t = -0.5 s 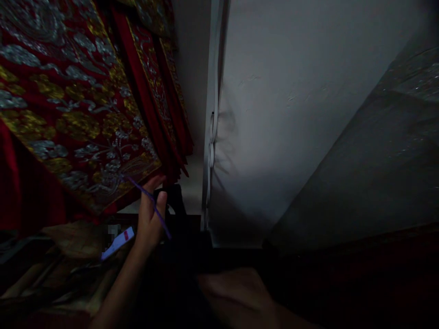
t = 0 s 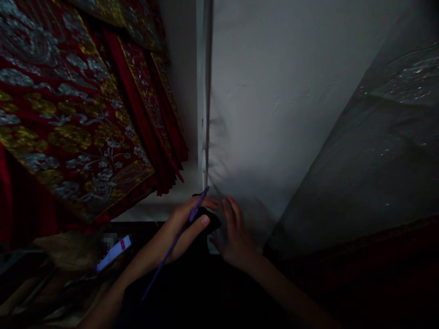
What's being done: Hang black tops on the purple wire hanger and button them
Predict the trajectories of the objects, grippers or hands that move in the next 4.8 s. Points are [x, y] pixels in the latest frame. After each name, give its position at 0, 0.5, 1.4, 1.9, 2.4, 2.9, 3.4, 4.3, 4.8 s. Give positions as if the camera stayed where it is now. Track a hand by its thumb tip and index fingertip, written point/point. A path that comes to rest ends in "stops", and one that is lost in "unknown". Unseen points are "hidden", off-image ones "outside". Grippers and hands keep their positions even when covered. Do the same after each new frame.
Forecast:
purple wire hanger: [185, 228] [187, 228] [207, 166] stops
black top: [189, 283] [190, 273] [199, 242] [184, 238] [207, 233] [209, 236] [206, 236] [207, 227] [208, 230]
left hand: [208, 217]/[217, 211] [215, 226]/[219, 206] [167, 232]/[167, 232] [162, 242]/[157, 242] [206, 262]/[194, 244] [207, 263]/[204, 253] [206, 255]/[207, 253] [205, 215]/[204, 201] [205, 184]/[208, 185]

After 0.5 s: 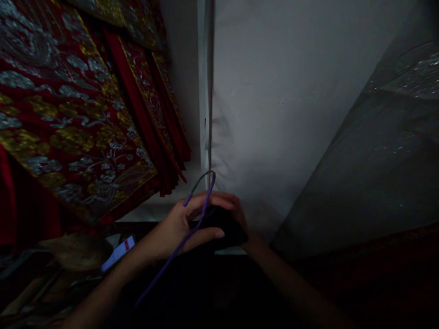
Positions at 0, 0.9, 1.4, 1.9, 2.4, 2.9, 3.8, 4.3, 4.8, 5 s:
purple wire hanger: [192, 232] [211, 167] stops
black top: [195, 279] [204, 244] [188, 240] [211, 235] [214, 238] [211, 238] [211, 230] [213, 233] [196, 233] [204, 235]
left hand: [221, 229]/[225, 208] [171, 234]/[171, 233] [166, 244]/[161, 243] [211, 265]/[199, 246] [212, 265]/[209, 255] [211, 258]/[211, 255] [209, 217]/[208, 202] [209, 186]/[212, 186] [120, 201]/[127, 203] [145, 215]/[150, 217]

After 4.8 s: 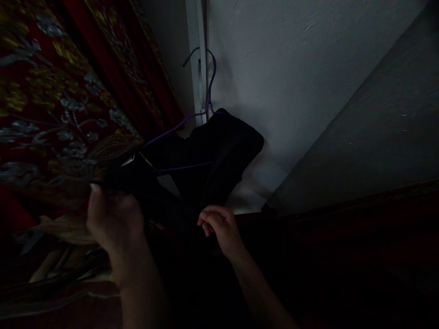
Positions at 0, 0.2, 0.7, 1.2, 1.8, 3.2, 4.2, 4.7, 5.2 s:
purple wire hanger: [199, 134] [199, 134] [199, 134] [199, 134] [199, 134] [199, 134] [226, 131] [222, 134] [221, 140]
black top: [199, 206] [207, 206] [211, 206] [221, 231] [213, 270] [229, 246] [208, 225] [202, 229] [218, 243]
left hand: [99, 179]/[111, 181] [137, 192]/[144, 193] [128, 178]/[130, 183] unknown
right hand: [202, 212]/[200, 225] [217, 215]/[214, 228] [207, 224]/[205, 240] [206, 229]/[207, 243] [197, 236]/[195, 219] [254, 166]/[245, 149] [246, 162]/[258, 173] [239, 167]/[250, 180] [249, 179]/[242, 181]

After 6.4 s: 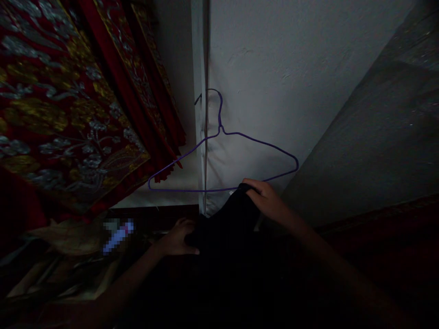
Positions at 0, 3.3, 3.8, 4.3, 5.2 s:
purple wire hanger: [222, 160] [134, 197] [146, 207] [193, 133] [203, 153]
black top: [223, 256] [167, 262] [170, 246] [193, 206] [203, 214]
left hand: [198, 256]/[198, 237] [149, 197]/[167, 195] [128, 207]/[132, 232] unknown
right hand: [246, 190]/[248, 196] [201, 286]/[187, 241] [222, 178]/[223, 172] [270, 115]/[265, 130] [272, 151]/[266, 157]

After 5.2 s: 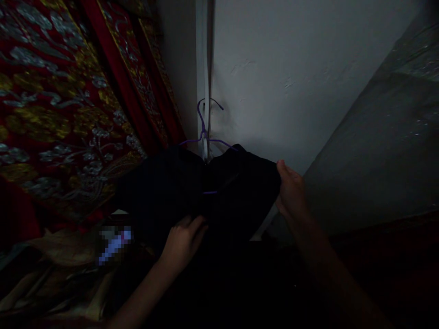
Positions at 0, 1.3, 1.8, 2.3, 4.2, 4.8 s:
black top: [204, 224] [207, 225] [205, 222] [193, 218] [201, 237] [206, 250]
left hand: [203, 227]/[205, 222] [211, 248]/[206, 234] [208, 249]/[197, 237] [207, 238]/[201, 234] unknown
right hand: [276, 159]/[270, 165] [213, 244]/[215, 254] [215, 238]/[214, 246] [210, 167]/[209, 172] [213, 242]/[217, 251] [200, 247]/[197, 227]

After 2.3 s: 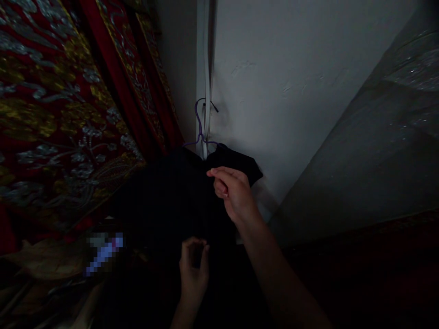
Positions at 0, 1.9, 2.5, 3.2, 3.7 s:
purple wire hanger: [202, 154] [202, 154] [202, 154] [202, 154] [201, 164]
black top: [192, 224] [200, 244] [207, 260] [185, 244] [192, 243]
right hand: [212, 170]/[210, 176] [213, 250]/[217, 259] [200, 256]/[196, 234] [216, 181]/[211, 183] [220, 186]/[221, 193]

